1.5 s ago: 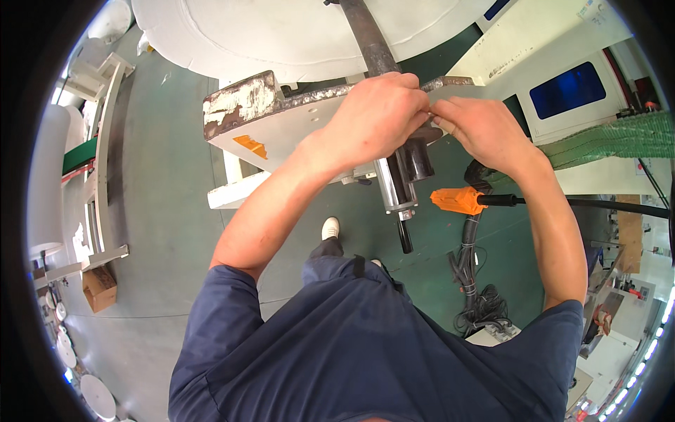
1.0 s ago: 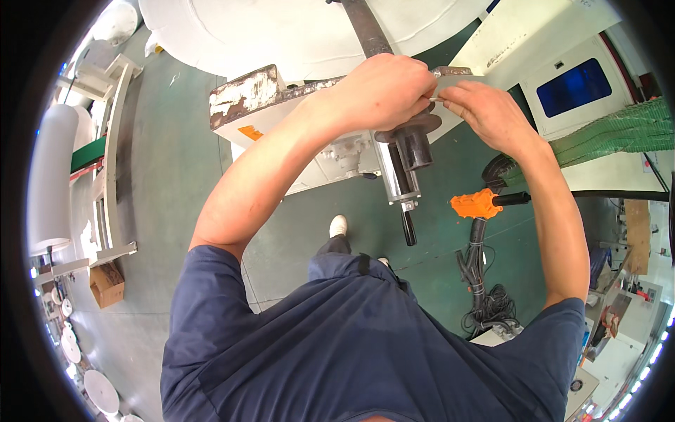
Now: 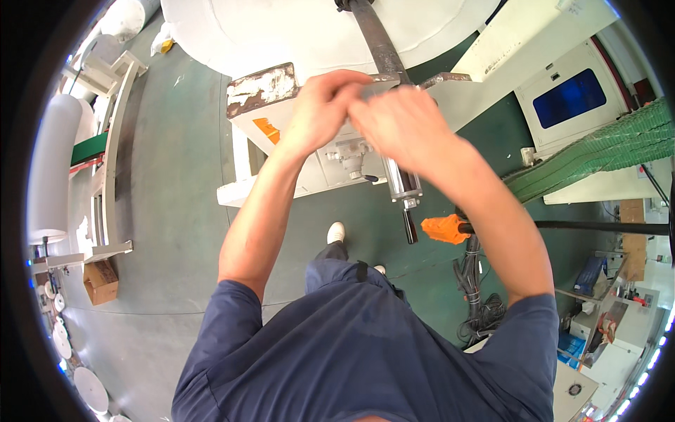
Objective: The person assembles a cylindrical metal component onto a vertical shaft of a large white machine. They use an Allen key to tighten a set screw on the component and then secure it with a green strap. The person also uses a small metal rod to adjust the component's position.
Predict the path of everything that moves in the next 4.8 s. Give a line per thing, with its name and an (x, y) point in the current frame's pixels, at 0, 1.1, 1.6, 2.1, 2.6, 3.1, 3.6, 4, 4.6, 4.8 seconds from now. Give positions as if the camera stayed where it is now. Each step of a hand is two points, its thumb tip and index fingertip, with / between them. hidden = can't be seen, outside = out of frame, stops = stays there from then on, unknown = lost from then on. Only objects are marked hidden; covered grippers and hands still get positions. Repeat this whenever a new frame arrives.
silver Allen key: hidden (431, 102) (443, 102) (453, 111) (450, 121) (465, 126) (358, 117) (317, 221) (351, 218) (306, 224)
black crank handle: (410, 226) (410, 226) (410, 226) (410, 226) (410, 226) (410, 226) (410, 226) (407, 215) (407, 220) (434, 216)
left hand: (358, 89)/(366, 81) (315, 157)/(323, 151) (302, 193)/(311, 188) (278, 222)/(286, 219) (297, 189)/(306, 185) (449, 125)/(458, 119) (341, 146)/(351, 133) (314, 233)/(316, 232) (349, 232)/(360, 229) (308, 236)/(319, 232)
right hand: (365, 124)/(372, 116) (444, 92)/(445, 74) (462, 122)/(464, 106) (457, 151)/(474, 131) (444, 163)/(470, 151) (473, 129)/(472, 147) (419, 219)/(432, 202) (392, 220)/(401, 224) (391, 226)/(403, 229) (416, 226)/(432, 226)

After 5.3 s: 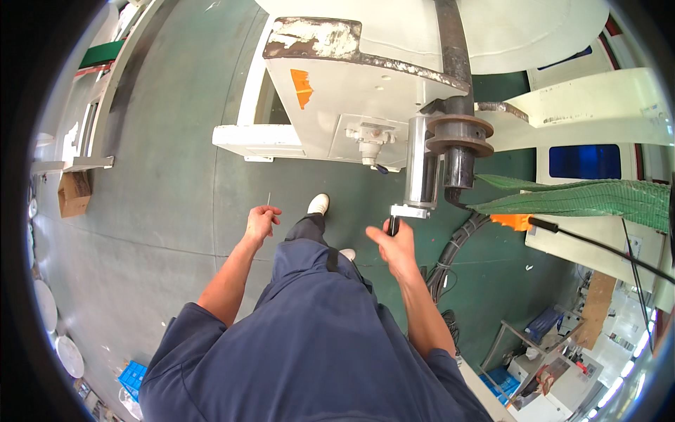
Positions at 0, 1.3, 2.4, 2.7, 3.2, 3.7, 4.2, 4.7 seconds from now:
silver Allen key: (268, 202) hidden (424, 276) hidden hidden hidden hidden hidden
black crank handle: (393, 226) (421, 240) (422, 234) (400, 230) (416, 232) (435, 233) (436, 231) (399, 222)
left hand: (269, 215)/(279, 214) (402, 211)/(413, 220) (408, 221)/(424, 239) (379, 217)/(405, 225) (435, 270)/(423, 241) (455, 269)/(441, 240) (450, 261)/(442, 242) (414, 262)/(407, 251)
right hand: (371, 231)/(387, 232) (405, 227)/(412, 231) (420, 225)/(420, 236) (386, 236)/(391, 230) (403, 249)/(411, 242) (419, 247)/(432, 244) (421, 240)/(430, 239) (381, 235)/(391, 234)

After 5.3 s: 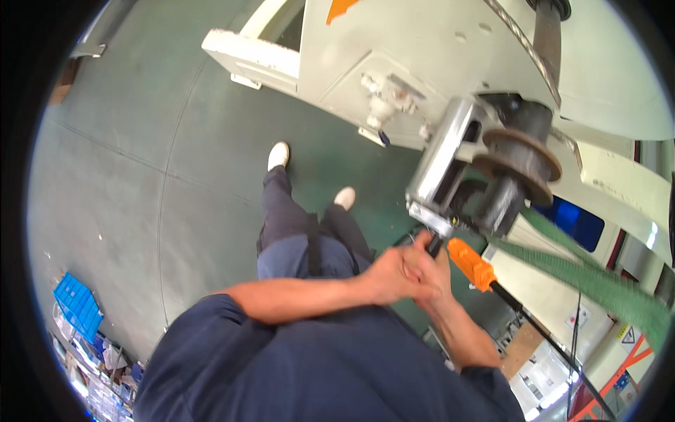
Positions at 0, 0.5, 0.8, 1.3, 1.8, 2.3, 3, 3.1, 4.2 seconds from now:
black crank handle: (433, 246) (416, 234) (435, 250) (422, 238) (403, 219) (385, 213) (432, 248) (430, 244) (427, 241)
left hand: (430, 298)/(425, 280) (413, 267)/(406, 257) (430, 294)/(422, 277) (419, 276)/(415, 270) (398, 255)/(391, 256) (383, 262)/(375, 259) (422, 291)/(417, 278) (418, 284)/(411, 274) (416, 288)/(413, 270)
right hand: (405, 251)/(420, 254) (393, 234)/(404, 239) (407, 253)/(422, 260) (396, 239)/(409, 246) (377, 221)/(387, 226) (359, 223)/(374, 227) (403, 248)/(415, 251) (401, 243)/(412, 247) (403, 241)/(413, 246)

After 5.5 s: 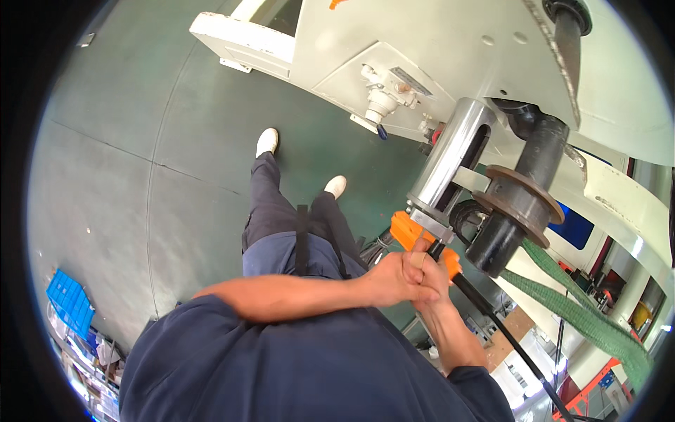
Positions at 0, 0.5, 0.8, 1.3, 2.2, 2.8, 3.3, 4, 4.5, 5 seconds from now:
silver Allen key: hidden hidden hidden hidden hidden hidden (357, 212) (503, 294) (539, 260) (508, 268)
black crank handle: (435, 250) (415, 239) (430, 251) (431, 251) (424, 256) (417, 244) (380, 228) (392, 246) stops
left hand: (423, 293)/(418, 277) (405, 276)/(403, 262) (422, 293)/(415, 279) (420, 286)/(414, 272) (419, 300)/(418, 283) (406, 283)/(408, 270) (372, 280)/(363, 257) (490, 304)/(509, 304) (544, 236)/(546, 228) (530, 231)/(532, 225)
right hand: (399, 249)/(411, 258) (385, 234)/(398, 243) (395, 246)/(411, 258) (400, 244)/(410, 254) (396, 258)/(407, 264) (390, 237)/(401, 246) (353, 231)/(362, 239) (510, 298)/(503, 285) (532, 287)/(514, 280) (481, 299)/(505, 265)

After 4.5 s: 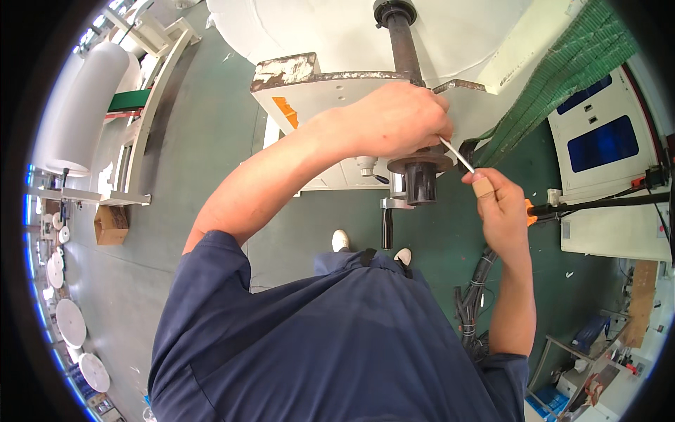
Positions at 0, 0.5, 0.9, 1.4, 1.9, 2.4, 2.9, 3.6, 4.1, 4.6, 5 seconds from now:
silver Allen key: (458, 155) (437, 179) (422, 172) (430, 171) (434, 172) (438, 173) (442, 174) (455, 176) (443, 133) (454, 114) (452, 97)
rusty flanged metal collar: (420, 162) (420, 162) (420, 162) (420, 162) (425, 157) (419, 162) (427, 160) (426, 163) (433, 150) (421, 154) (421, 154)
left hand: (432, 140)/(435, 135) (424, 148)/(426, 144) (419, 148)/(431, 146) (420, 150)/(440, 151) (415, 157)/(444, 152) (427, 165)/(444, 153) (438, 169)/(441, 157) (439, 170)/(441, 158) (440, 140)/(441, 127) (435, 132)/(443, 127) (418, 125)/(426, 126)
right hand: (476, 175)/(468, 185) (426, 208)/(442, 180) (388, 206)/(405, 184) (407, 204)/(419, 186) (413, 172)/(440, 144) (425, 186)/(442, 155) (433, 194)/(456, 167) (493, 169)/(480, 163) (464, 71)/(441, 83) (465, 90)/(456, 93) (463, 99)/(457, 88)

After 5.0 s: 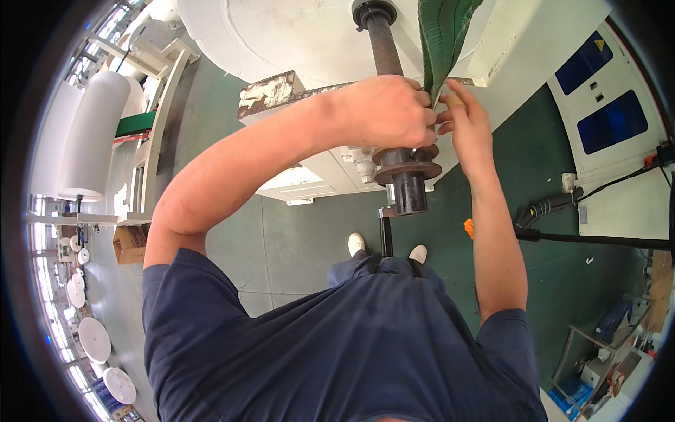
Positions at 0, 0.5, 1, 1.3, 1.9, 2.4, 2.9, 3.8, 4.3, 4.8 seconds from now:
silver Allen key: (438, 97) (416, 103) (391, 111) (376, 126) (386, 141) (394, 137) (416, 158) (410, 150) (406, 163) (398, 111)
green lifting strap: (443, 42) (528, 51) (582, 102) (448, 70) stops
left hand: (404, 132)/(413, 131) (408, 134)/(419, 129) (374, 125)/(369, 122) (373, 136)/(373, 142) (383, 145)/(380, 152) (387, 143)/(383, 145) (390, 147)/(405, 140) (376, 139)/(405, 137) (391, 192)/(419, 172) (389, 149)/(404, 138)
right hand: (450, 97)/(444, 86) (514, 63)/(516, 70) (538, 146)/(558, 145) (466, 141)/(451, 142) (439, 136)/(436, 149) (450, 136)/(436, 150) (451, 138)/(427, 144) (453, 143)/(427, 143) stops

